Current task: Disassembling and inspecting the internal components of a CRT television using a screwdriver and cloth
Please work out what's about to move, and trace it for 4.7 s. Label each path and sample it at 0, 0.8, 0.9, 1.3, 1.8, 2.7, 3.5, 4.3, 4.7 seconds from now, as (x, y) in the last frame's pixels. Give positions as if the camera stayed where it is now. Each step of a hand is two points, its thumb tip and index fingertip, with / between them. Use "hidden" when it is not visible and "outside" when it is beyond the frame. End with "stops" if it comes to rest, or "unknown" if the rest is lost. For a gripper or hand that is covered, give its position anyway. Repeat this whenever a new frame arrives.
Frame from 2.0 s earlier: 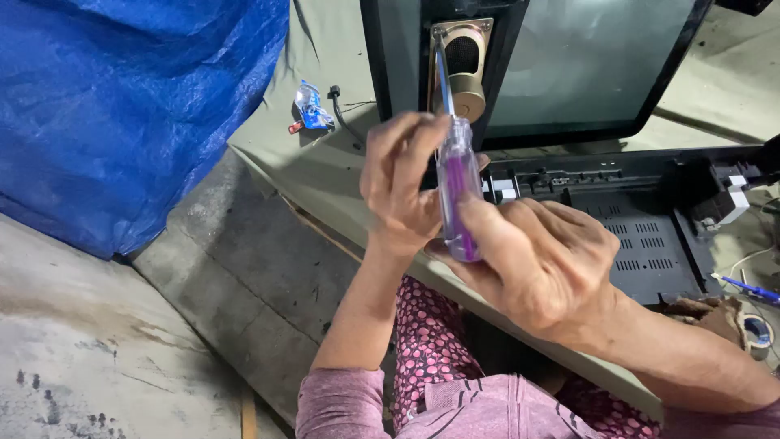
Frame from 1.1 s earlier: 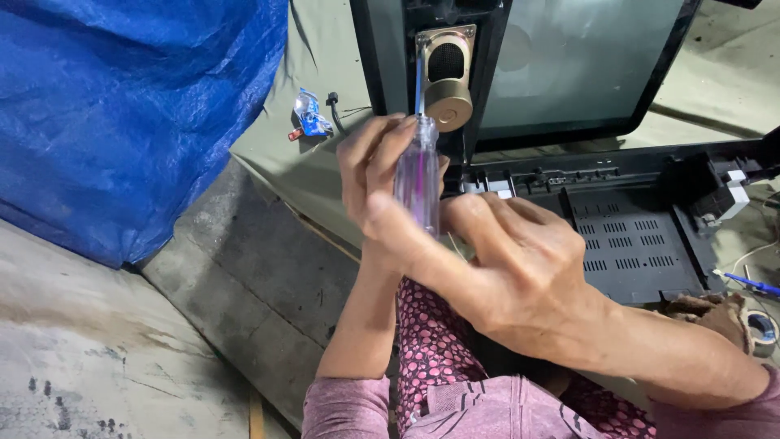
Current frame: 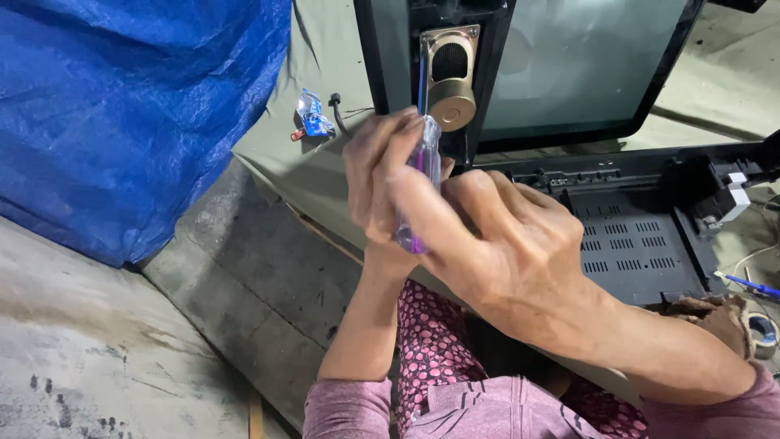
purple-handled screwdriver: (423, 156) (425, 155) (424, 158) (433, 151) (432, 152) (446, 139) (490, 117) (483, 129) (483, 135)
left hand: (435, 147)/(418, 122) (446, 158)/(422, 125) (452, 158)/(410, 128) (425, 165)/(416, 133) (460, 164)/(422, 136) (443, 161)/(428, 116) (444, 106)/(378, 71) (444, 114)/(377, 76) (444, 113)/(380, 68)
right hand: (409, 189)/(394, 154) (447, 211)/(395, 200) (440, 206)/(410, 195) (434, 213)/(427, 183) (426, 209)/(427, 200) (493, 190)/(434, 181) (547, 168)/(529, 102) (503, 180)/(532, 143) (492, 183)/(546, 148)

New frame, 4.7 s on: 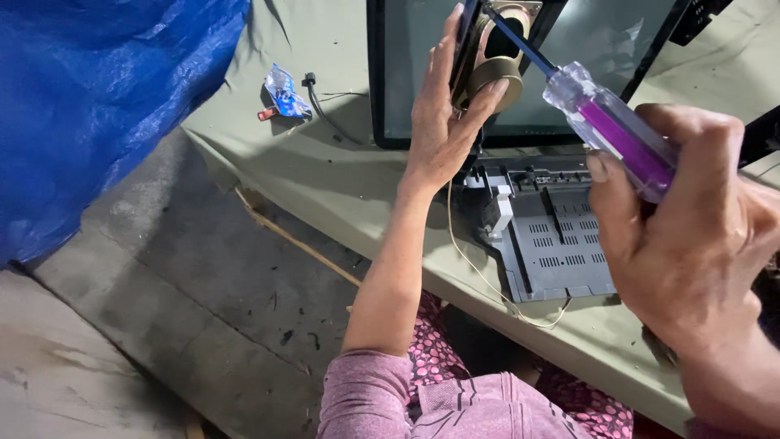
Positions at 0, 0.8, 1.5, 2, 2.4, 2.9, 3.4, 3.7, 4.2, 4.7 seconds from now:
purple-handled screwdriver: (587, 107) (533, 131) (672, 221) (719, 320) (704, 339) (747, 318) (710, 293) (717, 292) (731, 302) (750, 309)
left hand: (498, 90)/(452, 27) (501, 90)/(458, 28) (507, 96)/(466, 34) (443, 250)/(433, 233) (383, 300)/(361, 295) (466, 291)/(462, 290) (452, 228)/(447, 215) (456, 232)/(447, 219) (340, 396)/(339, 385) (354, 373)/(356, 381)
right hand: (602, 159)/(657, 125) (540, 175)/(573, 137) (718, 267)/(734, 223) (698, 347)/(702, 321) (719, 358)/(739, 354) (769, 354)/outside (740, 314)/(755, 301) (744, 313)/(769, 297) (747, 324)/(773, 317) (763, 332)/outside

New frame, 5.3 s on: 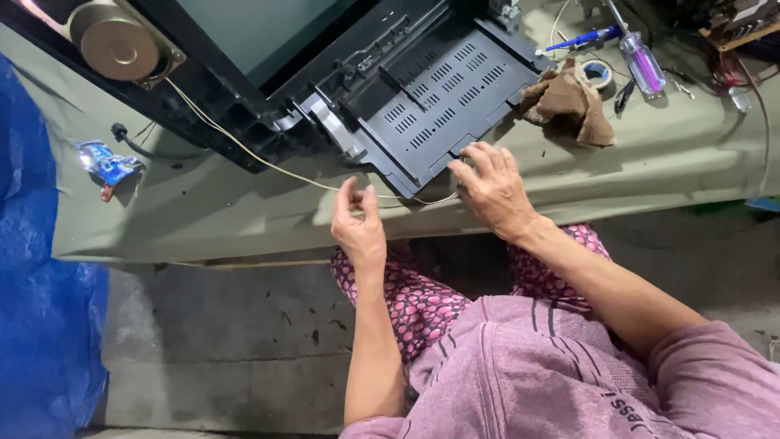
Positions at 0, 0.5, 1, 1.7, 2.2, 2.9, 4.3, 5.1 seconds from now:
brown cloth: (567, 104) (567, 104) (567, 104) (607, 73) (468, 154) (427, 21) outside (505, 6)
thin cream speaker wire: (292, 176) (297, 176) (306, 175) (260, 179) stops
left hand: (372, 188)/(356, 180) (409, 211)/(403, 185) (448, 218)/(449, 210) (425, 235)/(419, 217) (464, 155)/(446, 131) (415, 137)/(399, 127) (416, 155)/(383, 132) (414, 163)/(372, 141)
right hand: (457, 182)/(453, 163) (466, 187)/(466, 180) (471, 209)/(472, 202) (633, 78)/(646, 65) (483, 171)/(478, 116) (423, 29)/(426, 19) outside outside

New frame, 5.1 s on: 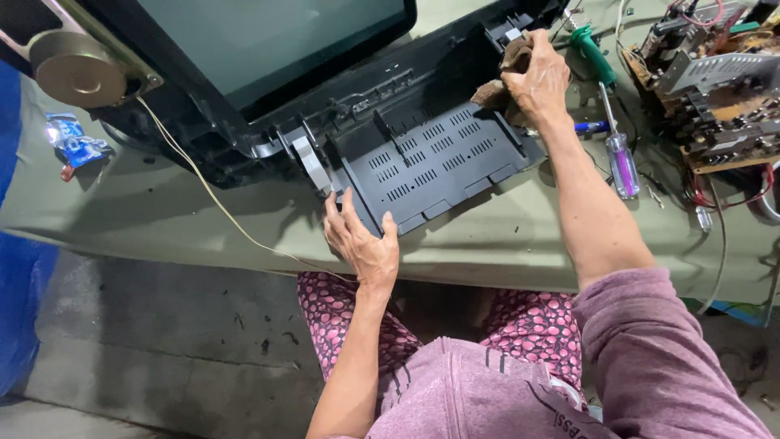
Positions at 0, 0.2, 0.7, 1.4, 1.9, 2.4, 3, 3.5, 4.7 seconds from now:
brown cloth: (509, 76) (516, 92) (558, 115) (402, 142) (375, 170) (340, 127) (412, 83) (472, 85) (638, 182)
large brown circuit board: (713, 88) (713, 88) (713, 88) (713, 88) (713, 88) (713, 88) (713, 88) (713, 88) (727, 114)
left hand: (388, 218)/(349, 191) (377, 221)/(341, 193) (382, 226)/(343, 202) (378, 233)/(336, 215) (380, 235)/(335, 218) (378, 237)/(332, 220) (379, 237)/(334, 217) (381, 238)/(340, 220) (389, 241)/(350, 218)
right hand: (511, 73)/(525, 41) (522, 88)/(541, 61) (572, 134)/(579, 82) (415, 154)/(400, 128) (385, 184)/(369, 177) (366, 140)/(352, 103) (413, 77)/(417, 64) (458, 91)/(460, 89) outside

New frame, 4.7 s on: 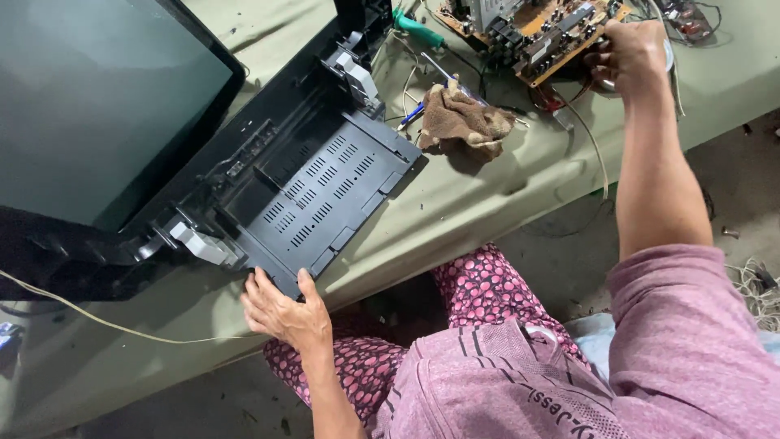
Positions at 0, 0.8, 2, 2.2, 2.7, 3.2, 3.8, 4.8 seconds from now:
large brown circuit board: (530, 24) outside outside outside outside outside outside outside
left hand: (300, 272)/(256, 270) (300, 274)/(260, 270) (304, 274)/(263, 272) (304, 274)/(264, 272) (309, 273)/(257, 273) (471, 52)/(463, 52) (497, 17)/(505, 33) (499, 68)/(467, 45)
right hand: (603, 31)/(599, 36) outside outside outside outside outside (592, 1)/(585, 14) (724, 11)/(678, 8)

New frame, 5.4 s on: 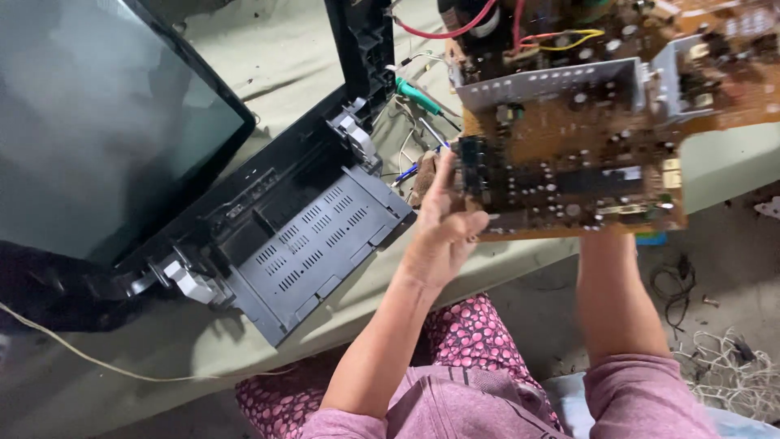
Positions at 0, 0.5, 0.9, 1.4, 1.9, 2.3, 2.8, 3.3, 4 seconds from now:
large brown circuit board: (585, 104) (596, 165) (453, 168) (318, 235) (302, 259) (306, 262) (307, 259) (301, 268) (302, 261)
left hand: (480, 226)/(463, 148) (496, 303)/(470, 195) (415, 308)/(375, 232) (324, 342)/(285, 293) (320, 347)/(290, 322) (314, 338)/(280, 311) (319, 324)/(288, 301) (286, 352)/(274, 326) (290, 355)/(292, 336)
right hand: (503, 118)/(525, 90) (347, 186)/(339, 140) (312, 313)/(299, 326) (369, 357)/(359, 362) (366, 343)/(357, 340) (372, 309)/(355, 313) (353, 314)/(341, 323) (349, 310)/(356, 325) (346, 314)/(352, 332)

